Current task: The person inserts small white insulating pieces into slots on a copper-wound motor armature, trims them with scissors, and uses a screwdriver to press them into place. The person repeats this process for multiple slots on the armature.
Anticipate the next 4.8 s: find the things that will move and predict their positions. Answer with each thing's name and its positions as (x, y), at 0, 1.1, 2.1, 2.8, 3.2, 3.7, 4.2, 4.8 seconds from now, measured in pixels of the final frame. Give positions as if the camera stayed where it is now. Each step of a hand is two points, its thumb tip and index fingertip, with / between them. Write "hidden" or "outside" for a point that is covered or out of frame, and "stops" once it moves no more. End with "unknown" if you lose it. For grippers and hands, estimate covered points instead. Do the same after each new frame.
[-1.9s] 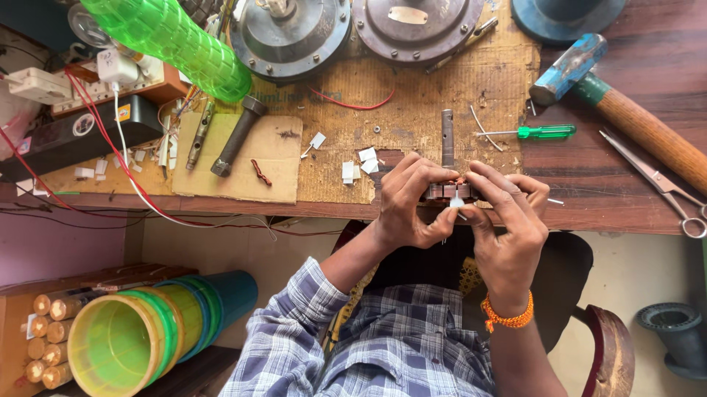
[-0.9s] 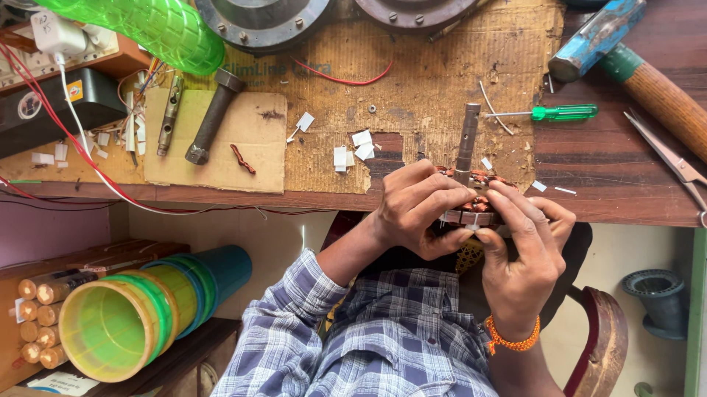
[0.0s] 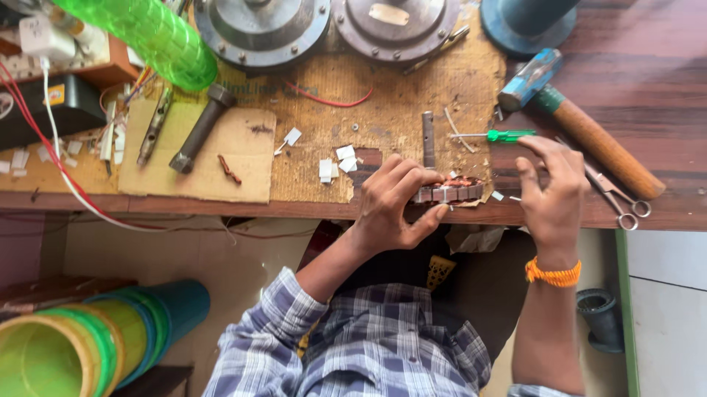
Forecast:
copper-wound motor armature: (449, 191) (454, 176) (455, 185) (458, 183) (455, 187) (456, 194) (463, 200) (462, 191)
green-handled screwdriver: (497, 136) (540, 190) (535, 208) (511, 210) (525, 212) (521, 238) (561, 210) (538, 172)
left hand: (444, 204)/(437, 180) (454, 190)/(450, 161) (455, 204)/(453, 175) (460, 198)/(466, 163) (456, 203)/(462, 171) (456, 211)/(462, 173) (453, 221)/(472, 187) (457, 211)/(469, 175)
right hand: (513, 159)/(526, 136) (534, 189)/(583, 143) (519, 208)/(561, 179) (478, 199)/(489, 188) (486, 199)/(506, 189) (493, 210)/(517, 206) (518, 200)/(541, 194) (498, 180)/(514, 168)

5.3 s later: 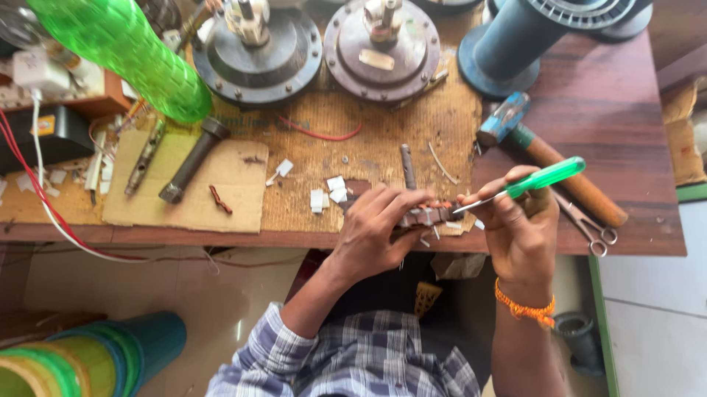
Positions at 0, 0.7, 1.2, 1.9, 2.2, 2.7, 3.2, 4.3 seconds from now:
copper-wound motor armature: (426, 213) (430, 201) (428, 199) (441, 203) (438, 204) (434, 202) (431, 213) (424, 211)
green-handled screwdriver: (525, 185) (527, 196) (496, 200) (535, 191) (532, 198) (503, 214) (528, 167) (460, 163)
left hand: (425, 229)/(431, 194) (431, 216)/(435, 183) (433, 216)/(434, 178) (439, 212)/(440, 180) (434, 214)/(436, 182) (432, 212)/(433, 179) (425, 223)/(428, 188) (430, 223)/(439, 185)
right hand: (500, 197)/(509, 176) (495, 201)/(507, 190) (460, 196)/(475, 183) (495, 193)/(513, 179) (499, 200)/(513, 188) (469, 208)/(485, 200) (498, 189)/(499, 169) (445, 212)/(445, 214)

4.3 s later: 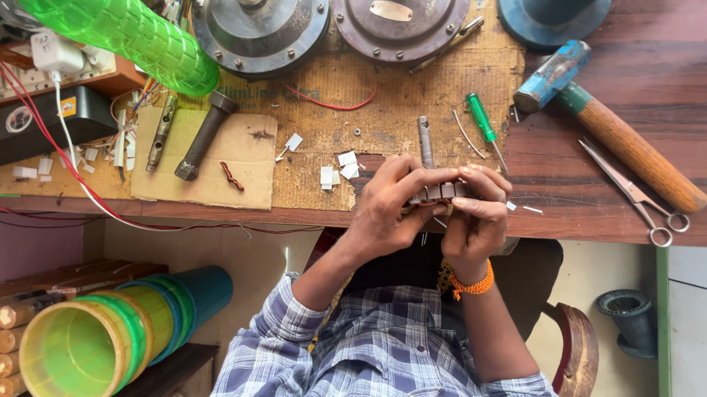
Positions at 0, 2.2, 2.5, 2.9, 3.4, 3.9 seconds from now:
copper-wound motor armature: (440, 193) (438, 166) stops
steel scissors: (633, 193) hidden hidden (541, 265) (495, 265) (512, 273)
small white insulating piece: (326, 175) (323, 165) (343, 203) (448, 271) (437, 273) hidden
left hand: (442, 208)/(453, 168) (318, 173)/(311, 168) (339, 206)/(337, 197) (442, 271)/(442, 262) (431, 271)/(439, 267) (440, 277)/(446, 263)

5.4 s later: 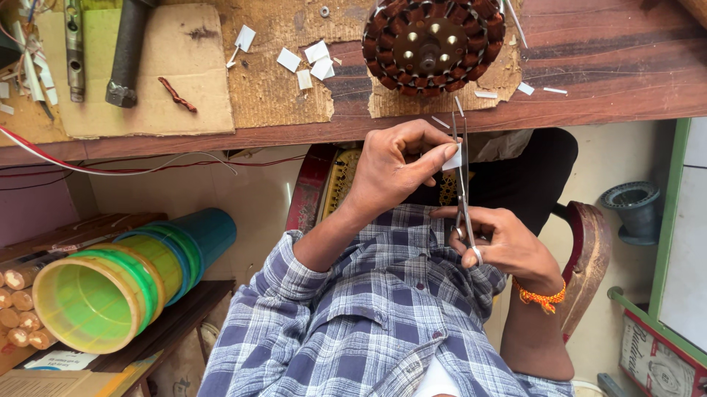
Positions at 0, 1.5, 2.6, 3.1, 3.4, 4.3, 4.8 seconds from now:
steel scissors: (463, 193) (583, 196) (593, 147) (599, 154) (486, 170) (460, 180) (459, 178)
small white insulating piece: (452, 157) (470, 158) (499, 161) (499, 176) (445, 132) stops
left hand: (450, 147)/(452, 145) (458, 153)/(457, 153) (503, 177)/(494, 165) (488, 185)/(500, 170) (437, 131)/(443, 118) stops
right hand: (459, 264)/(437, 218) (480, 187)/(504, 158) (509, 164)/(520, 155) (504, 180)/(513, 158) (446, 222)/(440, 182) (448, 252)/(430, 201) (447, 247)/(432, 207)

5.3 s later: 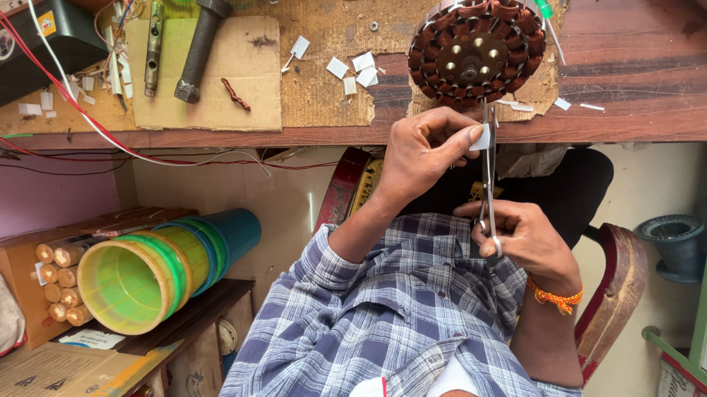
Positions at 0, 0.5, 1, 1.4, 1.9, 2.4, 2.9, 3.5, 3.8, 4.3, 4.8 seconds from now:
steel scissors: (489, 182) (496, 185) (491, 181) (635, 177) (640, 185) (495, 198) (493, 191) (637, 169) (624, 147) (517, 187) (504, 201)
small white insulating piece: (481, 137) (488, 142) (483, 139) (483, 131) (524, 187) (495, 154) (488, 153) (489, 138) (486, 138) (490, 162) (498, 166)
left hand: (476, 131)/(479, 129) (481, 136)/(486, 132) (478, 134)/(482, 132) (475, 132)/(489, 120) (518, 180)/(524, 173) (488, 147)/(492, 145) (482, 146)/(486, 146) (478, 140)/(482, 137) (481, 143)/(482, 128) (484, 159)/(487, 153) (492, 166)/(493, 157)
right hand: (476, 252)/(460, 214) (481, 253)/(464, 214) (479, 249)/(470, 224) (538, 225)/(531, 179) (529, 191)/(547, 175) (477, 261)/(466, 216) (480, 257)/(468, 223) (535, 219)/(533, 176) (554, 203)/(590, 159) (494, 251)/(489, 201) (481, 269)/(472, 218)

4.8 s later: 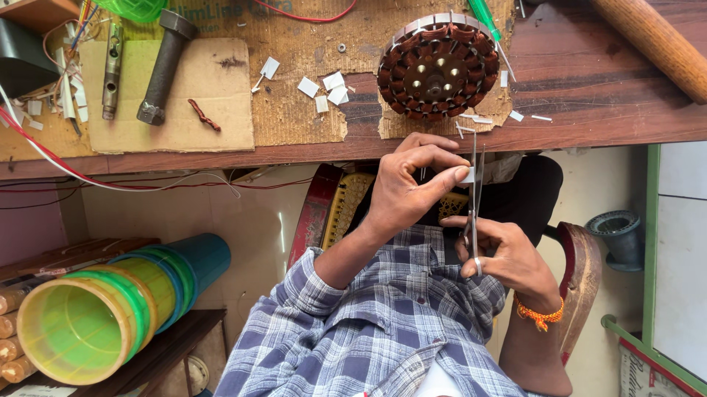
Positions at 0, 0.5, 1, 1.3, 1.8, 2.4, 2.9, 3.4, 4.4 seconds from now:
steel scissors: (474, 207) (475, 205) (548, 162) (593, 116) (624, 53) stops
small white insulating piece: (467, 174) (468, 172) (451, 148) (444, 171) (453, 191) (470, 181) hidden hidden hidden
left hand: (461, 175)/(462, 166) (465, 170)/(465, 165) (448, 157)/(454, 129) (435, 173)/(441, 165) (444, 192)/(443, 188) (461, 185)/(464, 177) (471, 193)/(470, 186) (464, 180)/(461, 174) (484, 180)/(482, 169)
right hand: (459, 274)/(445, 226) (463, 270)/(453, 230) (514, 220)/(513, 186) (600, 163)/(623, 139) (497, 171)/(499, 145) (473, 184)/(474, 175) (478, 193)/(486, 188) (472, 178)/(473, 161) (490, 171)/(492, 155)

